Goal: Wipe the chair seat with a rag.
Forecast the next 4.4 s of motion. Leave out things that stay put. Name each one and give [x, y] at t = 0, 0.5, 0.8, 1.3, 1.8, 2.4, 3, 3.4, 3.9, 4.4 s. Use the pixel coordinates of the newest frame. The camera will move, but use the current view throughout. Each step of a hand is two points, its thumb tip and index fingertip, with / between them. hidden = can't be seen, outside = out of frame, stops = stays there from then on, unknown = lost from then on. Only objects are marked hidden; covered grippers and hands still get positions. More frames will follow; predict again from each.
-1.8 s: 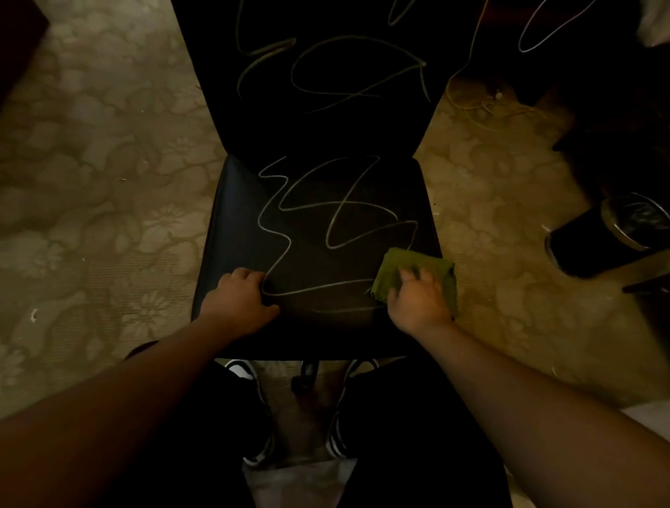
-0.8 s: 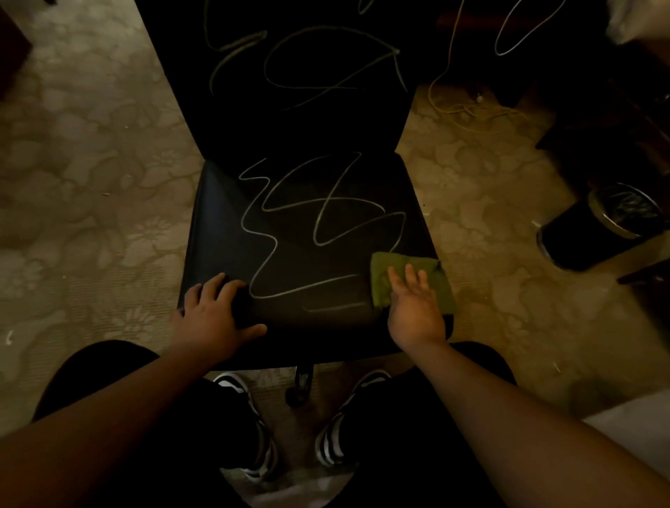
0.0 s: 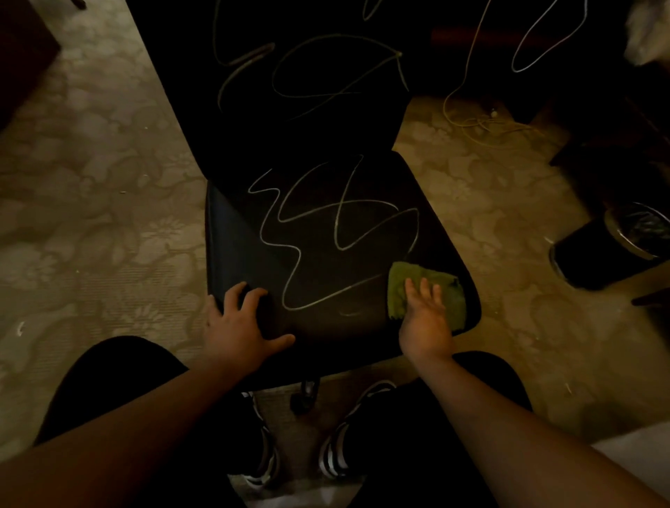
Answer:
green rag: [425, 292] [394, 298] [352, 315] [442, 272] [349, 315] [328, 328] [321, 299] [296, 298] [293, 283] [294, 263]
black swivel office chair: [309, 194] [302, 196] [297, 197] [296, 198] [292, 202] [286, 206] [282, 202] [280, 200] [282, 198] [286, 198]
left hand: [294, 340]/[263, 291] [293, 344]/[269, 295] [299, 349]/[273, 300] [307, 351]/[280, 304] [323, 361]/[292, 318] [317, 369]/[286, 313] [295, 341]/[265, 301] [262, 316]/[258, 301] [275, 309]/[251, 284] [272, 302]/[246, 277]
right hand: [413, 317]/[413, 274] [391, 325]/[377, 282] [343, 344]/[326, 303] [437, 295]/[432, 259] [343, 341]/[323, 306] [323, 360]/[295, 331] [325, 322]/[297, 298] [293, 328]/[266, 310] [281, 308]/[264, 282] [286, 288]/[268, 256]

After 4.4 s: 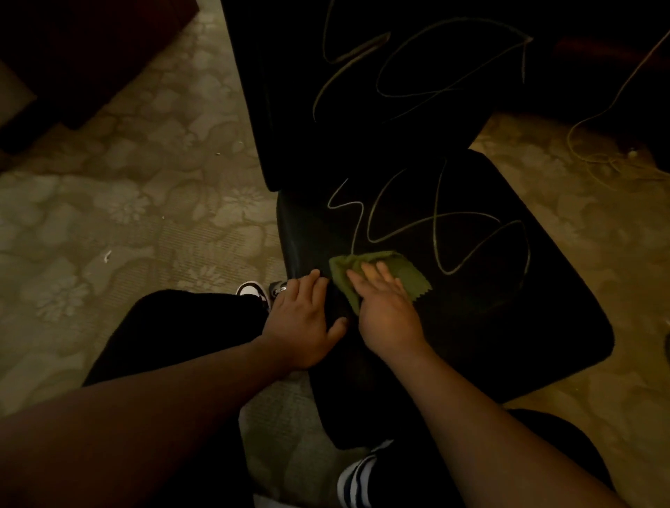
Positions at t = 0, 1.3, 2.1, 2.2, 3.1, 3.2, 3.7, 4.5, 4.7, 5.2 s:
green rag: [379, 278] [384, 231] [345, 219] [345, 218] [341, 181] [329, 181] [333, 178] [402, 177] [407, 184] [424, 203]
black swivel office chair: [393, 204] [389, 189] [388, 179] [388, 180] [392, 169] [391, 167] [393, 165] [404, 170] [407, 172] [410, 176]
left hand: [349, 317]/[323, 277] [340, 276]/[307, 220] [338, 251]/[303, 206] [338, 251]/[303, 203] [340, 232]/[307, 193] [342, 228]/[307, 188] [349, 225]/[306, 188] [365, 225]/[338, 190] [374, 247]/[339, 190] [383, 250]/[346, 198]
right hand: [363, 302]/[353, 262] [378, 250]/[364, 219] [337, 245]/[318, 224] [339, 240]/[317, 223] [335, 201]/[319, 176] [330, 198]/[307, 182] [334, 194]/[312, 178] [395, 194]/[384, 171] [397, 200]/[387, 177] [419, 217]/[406, 196]

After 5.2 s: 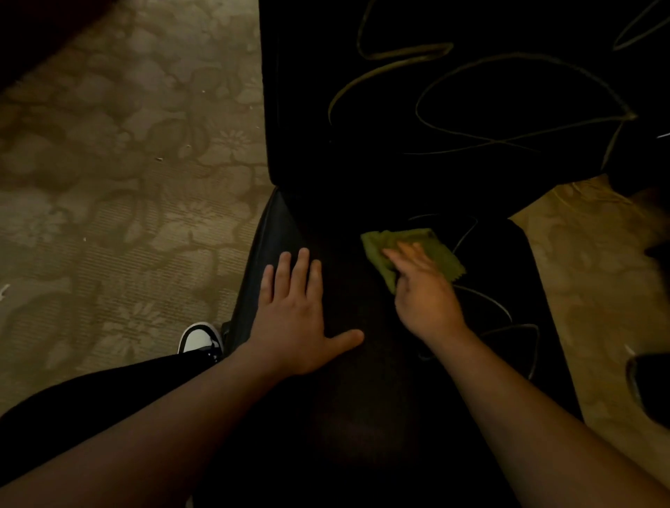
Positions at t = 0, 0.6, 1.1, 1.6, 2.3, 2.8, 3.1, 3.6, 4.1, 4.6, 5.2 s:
green rag: [411, 257] [420, 285] [398, 322] [423, 326] [419, 363] [461, 357] [425, 384] [429, 409] [404, 445] [461, 432] [496, 427]
black swivel office chair: [398, 230] [415, 239] [424, 244] [434, 255] [453, 268] [466, 284] [467, 288] [487, 310] [493, 318] [502, 329] [511, 331]
left hand: [363, 327]/[315, 251] [368, 331]/[335, 269] [367, 341]/[349, 276] [360, 339]/[346, 284] [366, 371]/[355, 315] [376, 379]/[370, 326] [367, 382]/[363, 328] [378, 401]/[370, 341] [345, 373]/[354, 333] [381, 392]/[380, 344] [386, 397]/[388, 355]
right hand: [405, 274]/[388, 245] [418, 307]/[396, 274] [387, 352]/[361, 318] [409, 353]/[389, 312] [407, 393]/[384, 349] [442, 382]/[429, 334] [414, 415]/[392, 367] [404, 444]/[387, 392] [391, 500]/[355, 442] [446, 468]/[425, 413] [473, 459]/[459, 404]

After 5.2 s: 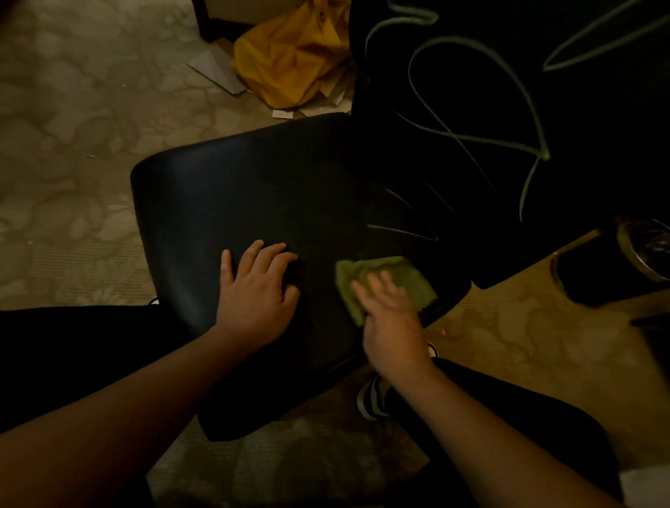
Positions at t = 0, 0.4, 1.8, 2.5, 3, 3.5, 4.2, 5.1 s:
green rag: [384, 286] [428, 254] [380, 208] [393, 236] [381, 283] [438, 270] [406, 273] [368, 212]
black swivel office chair: [382, 209] [384, 212] [386, 202] [386, 206] [392, 213] [394, 218] [354, 192] [301, 172]
left hand: [294, 281]/[295, 253] [310, 272]/[302, 246] [353, 232]/[341, 199] [344, 231]/[340, 201] [333, 255]/[330, 223] [290, 283]/[293, 245] [279, 284]/[280, 249] [255, 227]/[237, 192]
right hand: [371, 314]/[355, 276] [415, 275]/[406, 244] [362, 232]/[353, 197] [388, 263]/[373, 225] [372, 316]/[352, 274] [424, 296]/[421, 259] [409, 298]/[387, 269] [351, 231]/[349, 199]

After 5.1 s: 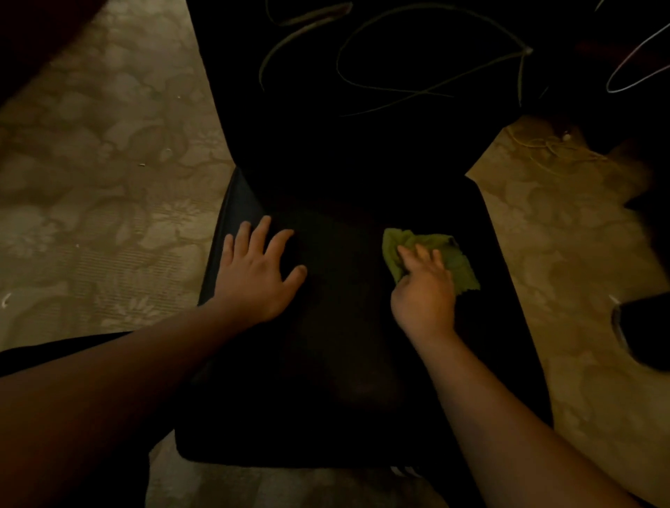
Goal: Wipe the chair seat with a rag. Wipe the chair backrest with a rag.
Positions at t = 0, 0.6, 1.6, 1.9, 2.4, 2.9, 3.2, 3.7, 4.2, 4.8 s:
green rag: [429, 259] [339, 180] [399, 175] [384, 173] [470, 193] [411, 205] [354, 236] [375, 240] [379, 237] [261, 218]
black swivel office chair: [358, 209] [358, 182] [378, 185] [378, 188] [374, 191] [371, 203] [363, 206] [350, 188] [320, 188] [252, 189]
left hand: [304, 265]/[288, 225] [301, 237]/[281, 196] [337, 215]/[329, 180] [364, 208]/[355, 179] [367, 209]/[355, 177] [333, 224]/[321, 190] [308, 236]/[295, 203] [281, 272]/[264, 230] [291, 308]/[261, 258] [221, 276]/[206, 222]
right hand: [408, 279]/[407, 241] [315, 207]/[316, 168] [379, 189]/[379, 163] [382, 183]/[371, 159] [461, 209]/[457, 182] [392, 236]/[384, 202] [345, 263]/[332, 227] [374, 270]/[356, 228] [372, 270]/[360, 229] [278, 243]/[266, 208]

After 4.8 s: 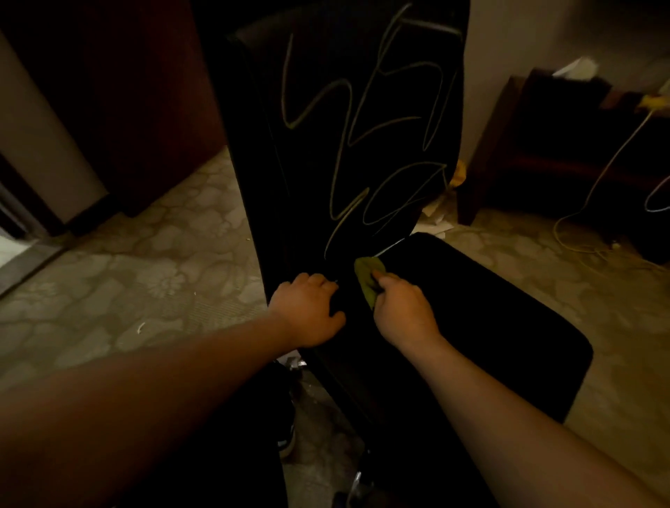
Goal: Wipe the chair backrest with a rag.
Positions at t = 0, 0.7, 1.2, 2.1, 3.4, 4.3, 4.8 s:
green rag: [372, 279] [313, 64] outside outside outside [490, 15] [396, 10]
black swivel office chair: [368, 262] [339, 220] [333, 156] [347, 115] [350, 109] [351, 105] [349, 117]
left hand: [346, 310]/[336, 278] [264, 83]/[264, 72] outside outside outside outside outside
right hand: [382, 294]/[373, 274] [338, 81]/[321, 51] [258, 13]/[249, 9] outside [470, 5]/outside [489, 25]/[493, 18] [395, 7]/[390, 6]

